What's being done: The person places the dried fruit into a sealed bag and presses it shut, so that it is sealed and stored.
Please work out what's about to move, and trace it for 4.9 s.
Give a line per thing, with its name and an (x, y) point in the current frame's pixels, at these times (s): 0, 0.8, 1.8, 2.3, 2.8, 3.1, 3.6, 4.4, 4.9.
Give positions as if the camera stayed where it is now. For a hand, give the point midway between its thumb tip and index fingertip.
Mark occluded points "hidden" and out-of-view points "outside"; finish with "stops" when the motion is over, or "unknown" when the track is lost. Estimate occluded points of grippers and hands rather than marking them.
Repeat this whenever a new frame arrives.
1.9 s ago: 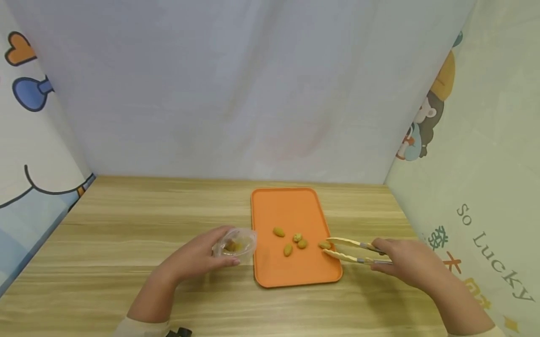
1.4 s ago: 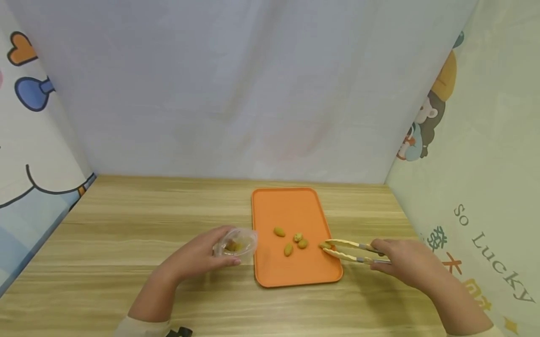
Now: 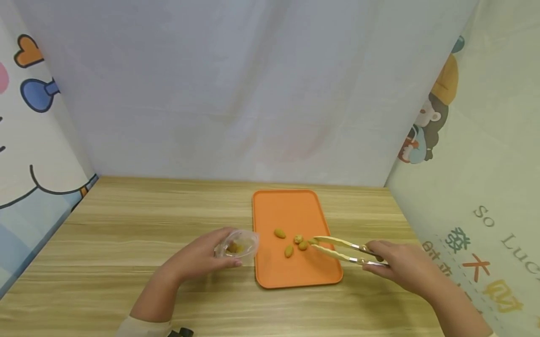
metal tongs with yellow tips: (351, 253) (338, 251) (313, 244) (304, 243) (296, 243) (297, 243) (307, 238) (330, 238) (336, 245)
yellow-green dried fruit: (314, 242) (298, 238) (270, 234) (259, 234) (251, 237) (245, 247) hidden hidden hidden
right hand: (357, 257) (347, 255) (321, 249) (311, 246) (304, 247) (304, 247) (315, 244) (336, 247) (343, 254)

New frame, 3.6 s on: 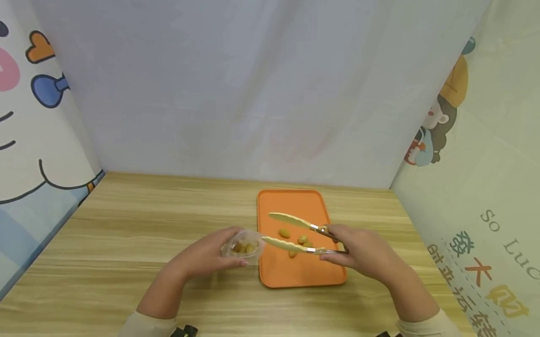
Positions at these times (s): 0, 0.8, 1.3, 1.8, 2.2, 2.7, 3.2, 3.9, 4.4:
metal tongs with yellow tips: (310, 239) (333, 239) (339, 246) (342, 251) (343, 255) (343, 258) stops
right hand: (318, 245) (339, 248) (345, 255) (347, 258) (347, 261) stops

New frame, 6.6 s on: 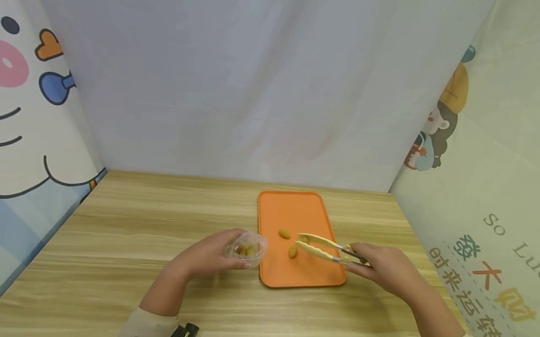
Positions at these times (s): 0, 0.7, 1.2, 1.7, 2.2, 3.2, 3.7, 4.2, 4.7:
metal tongs with yellow tips: (336, 253) (318, 250) (302, 248) (296, 249) (293, 250) (334, 244) (341, 250) stops
yellow-green dried fruit: (305, 240) (284, 239) (268, 240) (261, 242) (254, 248) hidden hidden hidden hidden
right hand: (342, 258) (325, 255) (310, 253) (304, 253) (302, 253) (341, 251) (346, 257) stops

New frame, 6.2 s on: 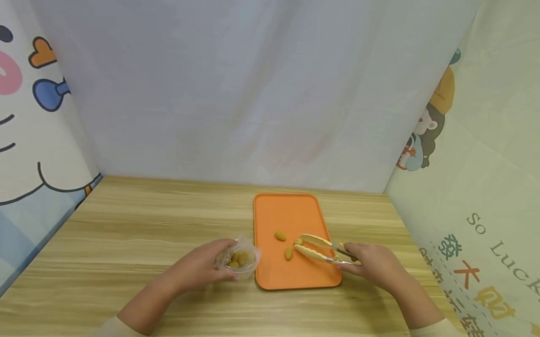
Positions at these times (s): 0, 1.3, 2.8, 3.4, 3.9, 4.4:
metal tongs with yellow tips: (332, 253) (328, 251) (314, 254) (306, 259) (299, 263) (295, 264)
pale yellow round dried fruit: (299, 242) (294, 238) (274, 242) (265, 247) (255, 253) (247, 259)
right hand: (337, 258) (332, 253) (321, 258) (314, 262) (306, 264) (301, 265)

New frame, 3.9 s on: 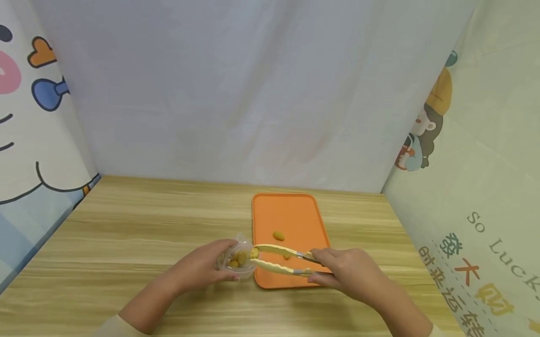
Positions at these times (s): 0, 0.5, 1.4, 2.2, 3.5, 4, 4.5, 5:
metal tongs with yellow tips: (298, 263) (294, 264) (315, 253) (325, 260) (324, 263) stops
right hand: (305, 264) (300, 265) (322, 257) (330, 261) (330, 267) stops

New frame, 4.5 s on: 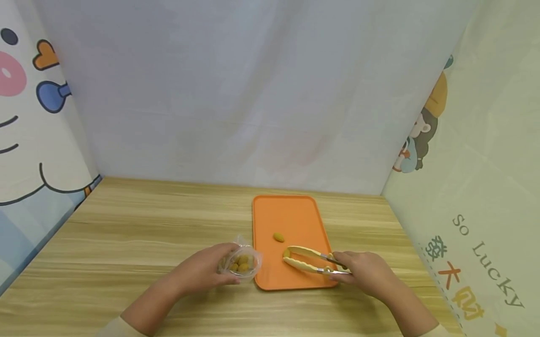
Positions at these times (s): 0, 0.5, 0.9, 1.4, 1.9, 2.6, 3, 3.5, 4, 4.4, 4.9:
metal tongs with yellow tips: (321, 263) (321, 263) (320, 264) (321, 265) (319, 264) (316, 262) (315, 262) (313, 262) (312, 263) (309, 264) (304, 266)
yellow-green dried fruit: (287, 254) (288, 254) (290, 255) (291, 256) (290, 255) (287, 253) (285, 253) (283, 253) (281, 253) (276, 254) (271, 257)
right hand: (327, 266) (327, 266) (326, 267) (326, 266) (324, 266) (321, 265) (320, 264) (317, 262) (316, 263) (313, 264) (309, 266)

